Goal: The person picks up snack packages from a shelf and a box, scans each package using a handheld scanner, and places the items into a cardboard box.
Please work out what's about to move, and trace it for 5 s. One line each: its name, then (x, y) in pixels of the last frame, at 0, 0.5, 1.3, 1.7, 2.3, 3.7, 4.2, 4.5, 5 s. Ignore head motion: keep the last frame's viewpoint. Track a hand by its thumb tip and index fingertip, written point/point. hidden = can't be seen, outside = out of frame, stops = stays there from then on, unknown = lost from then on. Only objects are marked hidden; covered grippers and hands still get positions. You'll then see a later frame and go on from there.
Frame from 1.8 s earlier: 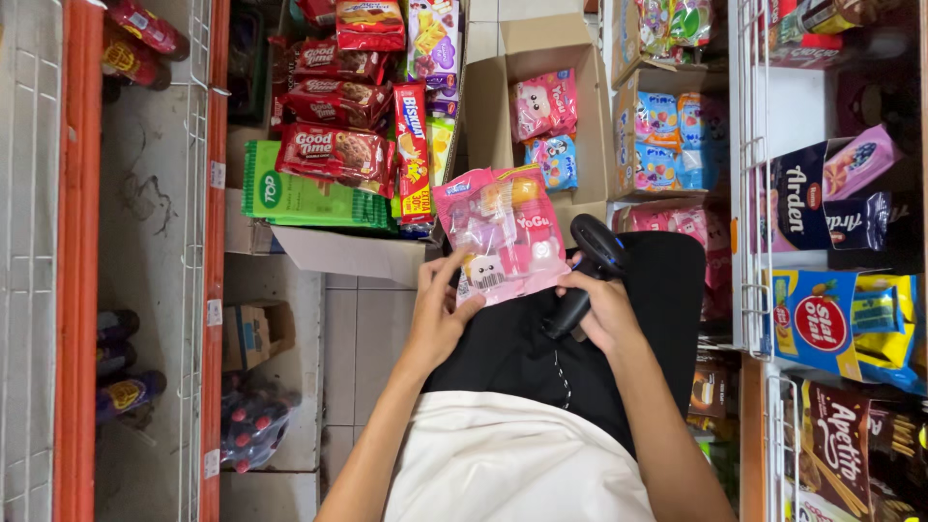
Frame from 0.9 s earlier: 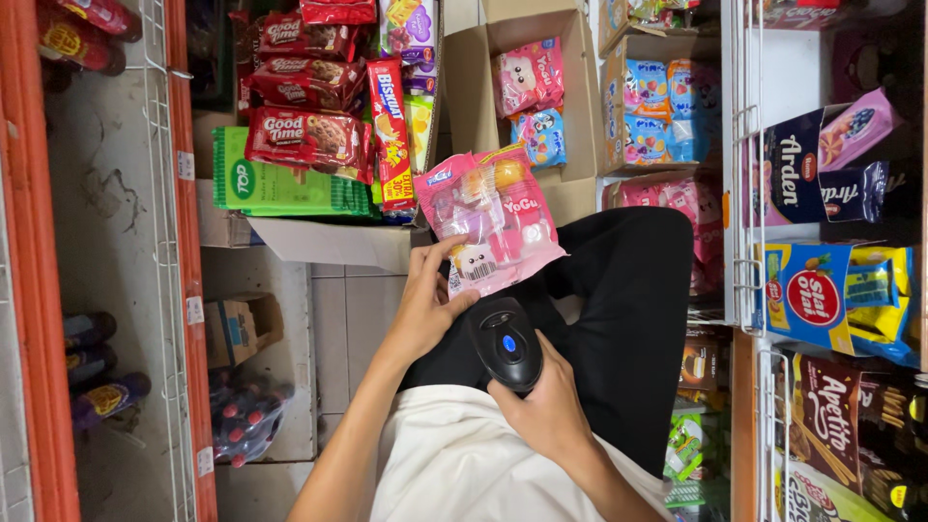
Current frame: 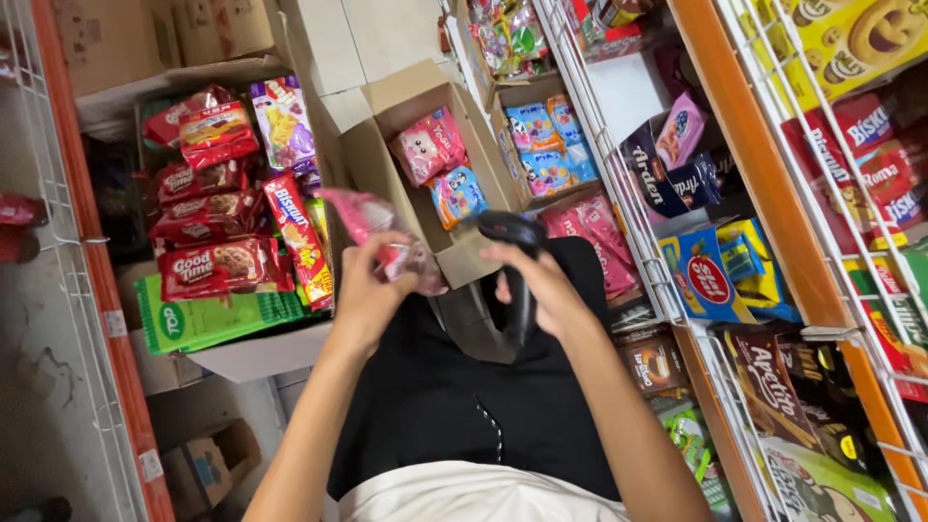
black handheld barcode scanner: (515, 261) hidden hidden (605, 283) (514, 151) (466, 201) (541, 157) (593, 243) (687, 344)
pink YoGu snack bag: (380, 236) (485, 172) (587, 264) (592, 220) stops
pink YoGu snack bag with yellow pieces: (428, 145) (428, 145) (428, 145) (428, 145) (428, 145) (435, 138) (455, 172) (474, 226) (566, 306)
left hand: (419, 283)/(405, 244) (517, 234)/(529, 202) (596, 308)/(610, 280) (541, 218)/(551, 209) (447, 193)/(446, 189) (443, 154)/(442, 148) (433, 160)/(440, 154) (411, 210)/(438, 188) (540, 346)/(521, 282)
right hand: (495, 253)/(499, 256) (529, 181)/(487, 192) (613, 270)/(595, 267) (598, 255)/(593, 266) (504, 169)/(513, 157) (476, 211)/(481, 208) (514, 160)/(516, 160) (563, 257)/(568, 237) (641, 358)/(653, 352)

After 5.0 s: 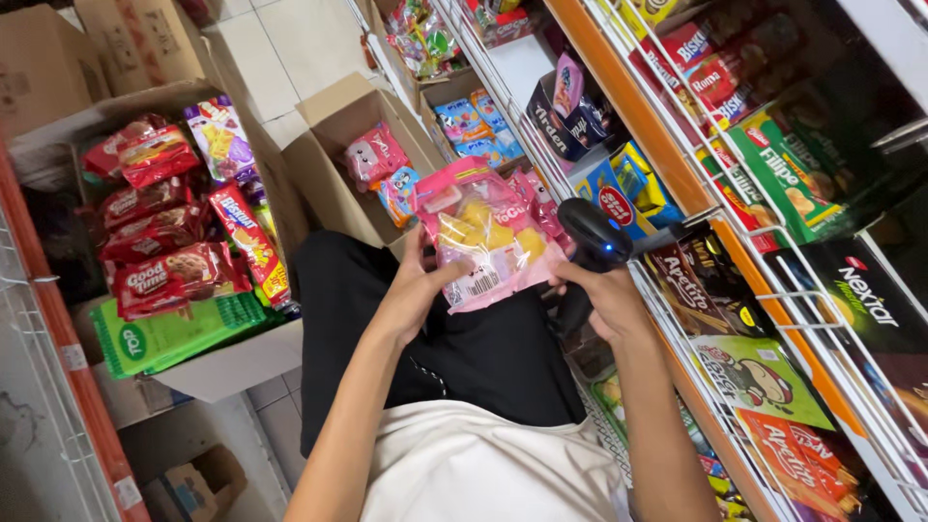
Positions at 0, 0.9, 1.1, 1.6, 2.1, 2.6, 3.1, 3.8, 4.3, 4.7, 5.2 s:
black handheld barcode scanner: (590, 246) (530, 337) (520, 332) (542, 281) (542, 267) (535, 258) (571, 257) (590, 251) (579, 187) (508, 69) (523, 180)
pink YoGu snack bag with yellow pieces: (486, 233) (491, 228) (491, 229) (484, 235) (480, 242) (478, 241) (485, 240) (500, 239) (475, 136) (476, 121) (521, 243)
left hand: (462, 262)/(443, 220) (476, 287)/(461, 241) (477, 286)/(460, 237) (444, 188)/(400, 160) (430, 192)/(434, 199) (423, 188)/(426, 190) (421, 201)/(423, 187) (419, 195)/(423, 172) (455, 78)/(458, 51) (499, 128)/(503, 126) (544, 223)/(556, 219)
right hand: (556, 267)/(566, 260) (509, 361)/(518, 360) (500, 359)/(511, 356) (518, 310)/(531, 307) (520, 291)/(533, 266) (514, 281)/(528, 254) (539, 269)/(548, 273) (552, 273)/(565, 255) (545, 196)/(556, 186) (481, 91)/(491, 92) (528, 203)/(529, 175)

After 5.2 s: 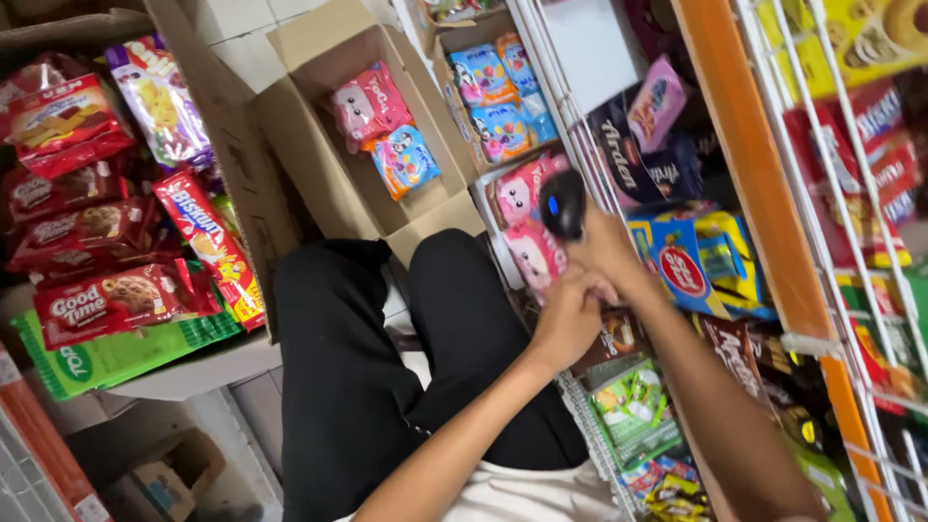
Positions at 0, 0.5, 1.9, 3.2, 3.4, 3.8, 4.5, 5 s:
black handheld barcode scanner: (563, 207) (563, 244) (442, 99) (442, 108) (455, 116) (488, 181) (481, 260) (455, 302)
pink YoGu snack bag with yellow pieces: (539, 255) (547, 190) stops
blue and orange Pino snack bag: (403, 160) (403, 160) (403, 160) (400, 158) (394, 119) (424, 204) (377, 250) (353, 253)
left hand: (592, 294)/(610, 296) (441, 160)/(449, 155) (376, 121)/(345, 123) (408, 165)/(391, 179) (410, 144)/(378, 142) (404, 264)/(419, 234) (366, 287)/(362, 250) (362, 294)/(356, 256)
right hand: (565, 238)/(570, 201) (557, 264)/(570, 236) (416, 121)/(432, 115) (425, 130)/(439, 133) (437, 92)/(436, 113) (482, 176)/(460, 183) (449, 280)/(446, 257) (424, 315)/(429, 296)

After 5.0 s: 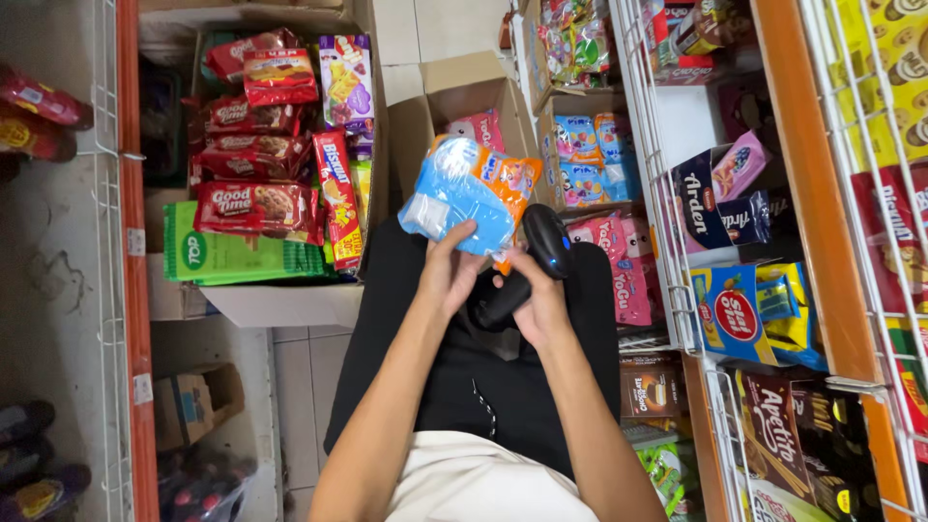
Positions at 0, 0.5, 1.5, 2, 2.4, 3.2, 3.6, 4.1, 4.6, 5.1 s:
black handheld barcode scanner: (541, 252) (542, 253) (535, 270) (588, 253) (596, 213) (600, 173) (612, 162) (604, 144) (576, 139) (547, 160)
blue and orange Pino snack bag: (470, 196) (461, 196) (443, 180) (528, 223) (535, 190) (535, 146) (593, 142) (582, 128) (584, 136) (584, 136)
left hand: (469, 225)/(467, 204) (466, 222)/(468, 208) (457, 213)/(440, 186) (501, 242)/(535, 230) (491, 196)/(517, 152) (531, 126)/(531, 122) (593, 130)/(573, 119) (586, 141)/(588, 111) (491, 168)/(480, 168) (487, 205)/(484, 210)
right hand: (513, 255)/(519, 244) (507, 252)/(512, 247) (531, 297)/(540, 264) (612, 217)/(561, 211) (578, 224)/(570, 212) (582, 177)/(582, 180) (591, 163)/(596, 163) (581, 148)/(585, 145) (555, 146)/(556, 143) (529, 170)/(532, 167)

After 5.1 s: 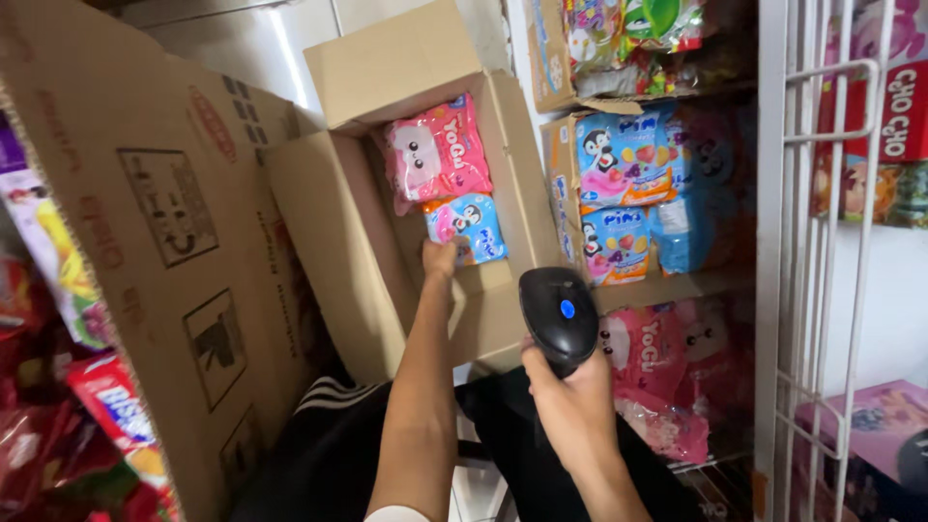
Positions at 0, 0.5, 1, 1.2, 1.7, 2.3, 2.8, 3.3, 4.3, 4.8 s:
black handheld barcode scanner: (560, 322) (565, 311) (598, 382) (583, 521) outside outside outside outside outside outside
blue and orange Pino snack bag: (467, 229) (473, 227) (479, 359) outside outside outside outside outside outside outside
left hand: (465, 238)/(461, 238) (479, 237)/(456, 235) (481, 393)/(432, 360) outside outside outside outside outside outside outside
right hand: (526, 351)/(531, 337) (530, 339)/(530, 330) (582, 361)/(572, 361) (602, 489)/(562, 466) outside outside outside outside outside outside

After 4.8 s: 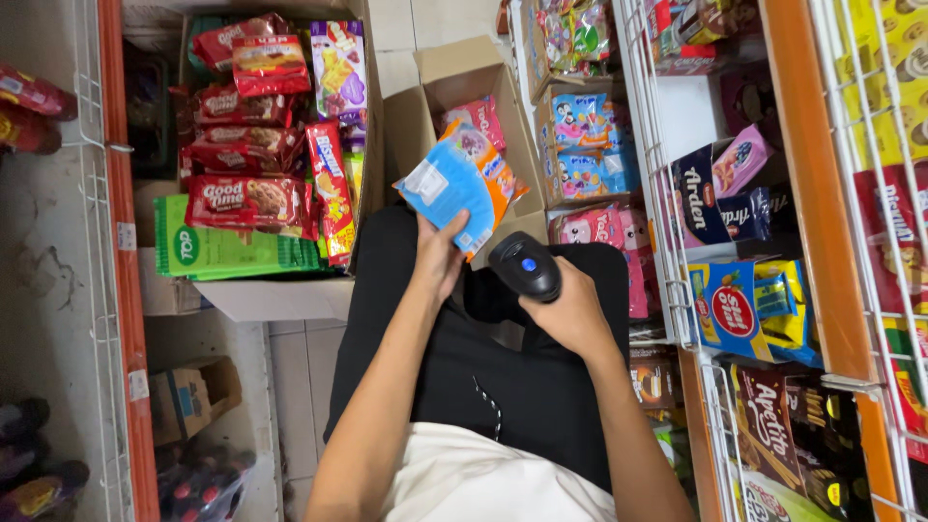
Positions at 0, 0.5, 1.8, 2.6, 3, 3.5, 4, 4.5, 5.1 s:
black handheld barcode scanner: (525, 270) (586, 228) (622, 144) (619, 145) (580, 151) (532, 174) (545, 146) (603, 188) (605, 279)
blue and orange Pino snack bag: (461, 186) (518, 210) (591, 157) (589, 169) stops
pink YoGu snack bag: (474, 119) (474, 119) (474, 119) (474, 119) (474, 119) (469, 133) (468, 106) (487, 156) (513, 266)
left hand: (466, 216)/(445, 189) (489, 253)/(519, 223) (594, 162)/(567, 143) (582, 175)/(576, 153) (495, 128)/(496, 119) (495, 150)/(494, 137) (470, 120)/(463, 121) (459, 136)/(470, 145) (459, 230)/(496, 238)
right hand: (525, 297)/(534, 270) (582, 209)/(555, 203) (598, 153)/(604, 147) (601, 148)/(603, 147) (561, 159)/(561, 160) (515, 182)/(520, 180) (531, 154)/(529, 153) (587, 182)/(588, 182) (583, 278)/(585, 270)

